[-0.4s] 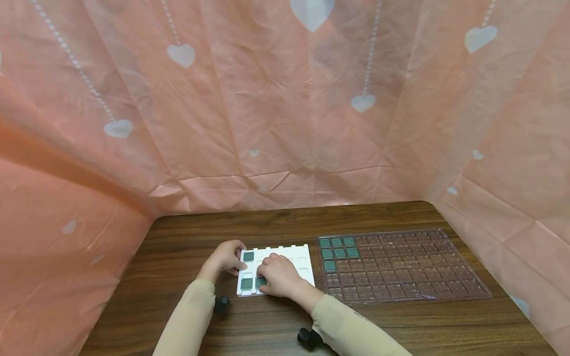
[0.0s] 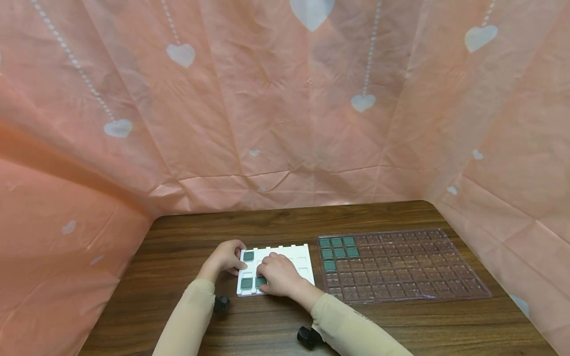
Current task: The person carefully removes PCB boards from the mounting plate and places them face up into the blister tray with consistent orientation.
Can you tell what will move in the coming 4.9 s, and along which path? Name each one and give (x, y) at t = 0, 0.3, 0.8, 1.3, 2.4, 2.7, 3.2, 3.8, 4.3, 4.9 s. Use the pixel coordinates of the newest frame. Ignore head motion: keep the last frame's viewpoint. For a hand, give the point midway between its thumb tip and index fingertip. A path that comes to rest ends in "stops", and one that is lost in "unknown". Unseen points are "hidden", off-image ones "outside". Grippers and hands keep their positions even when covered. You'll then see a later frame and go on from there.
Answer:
small green square PCB: (261, 283) (261, 282) (264, 280) (267, 279) (287, 270) (294, 266) (308, 261) (325, 257) (337, 255) (343, 260)
right hand: (266, 282) (266, 281) (268, 279) (271, 279) (289, 271) (298, 267) (311, 262) (328, 258) (339, 257) (345, 260)

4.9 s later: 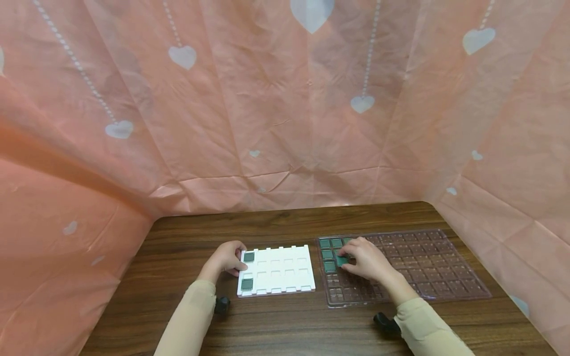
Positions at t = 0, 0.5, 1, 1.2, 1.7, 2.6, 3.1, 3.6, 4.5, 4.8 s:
right hand: (345, 261) (347, 264) (347, 264) (347, 264) (346, 264) (349, 260) (346, 259) (340, 260) (321, 262) (314, 262)

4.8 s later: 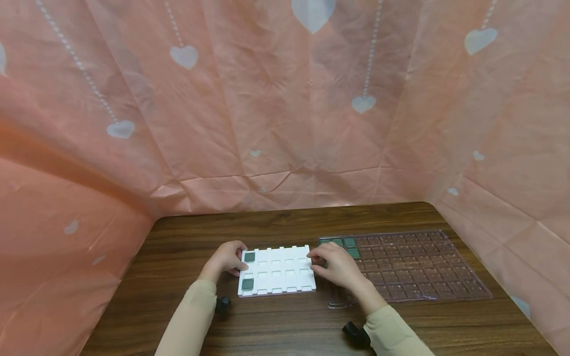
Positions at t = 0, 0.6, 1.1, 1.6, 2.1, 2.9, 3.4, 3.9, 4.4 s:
right hand: (315, 262) (300, 263) (285, 265) (272, 263) (262, 259) (255, 255) stops

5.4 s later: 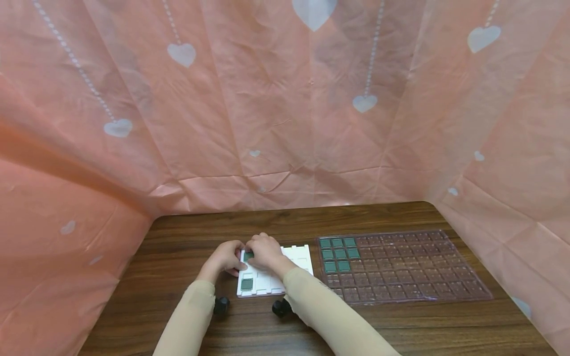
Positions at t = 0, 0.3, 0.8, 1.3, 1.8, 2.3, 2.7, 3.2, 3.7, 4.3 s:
small green square PCB: (248, 256) (251, 255) (258, 255) (267, 256) (281, 261) (305, 261) (325, 258) (346, 261) (357, 263) (358, 264)
right hand: (253, 256) (254, 255) (261, 255) (271, 256) (285, 261) (307, 261) (329, 258) (351, 260) (360, 262) (362, 264)

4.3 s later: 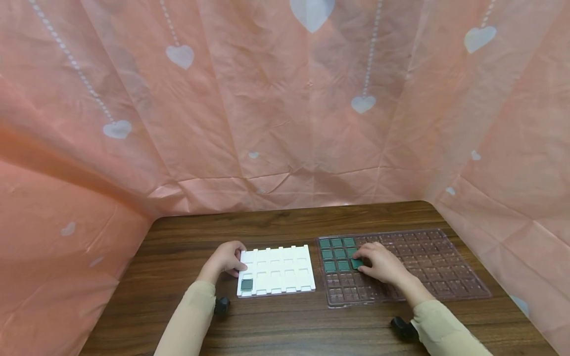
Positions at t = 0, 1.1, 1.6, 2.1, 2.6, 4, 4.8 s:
right hand: (361, 263) (361, 262) (365, 260) (360, 265) (343, 266) (301, 274) (278, 280)

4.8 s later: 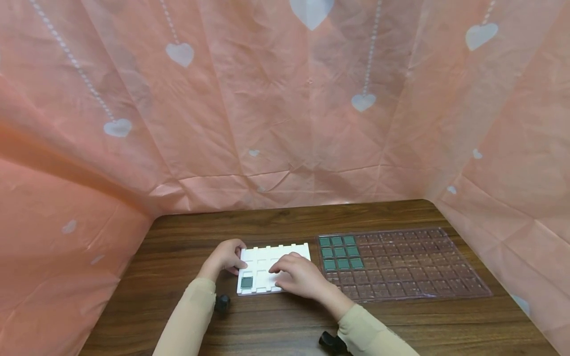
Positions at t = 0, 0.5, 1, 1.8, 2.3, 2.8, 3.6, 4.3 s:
small green square PCB: (247, 283) (247, 283) (247, 283) (247, 283) (247, 283) (247, 283) (248, 280) (261, 271)
right hand: (278, 278) (263, 279) (254, 279) (251, 284) (251, 284) (251, 283) (252, 281) (265, 272)

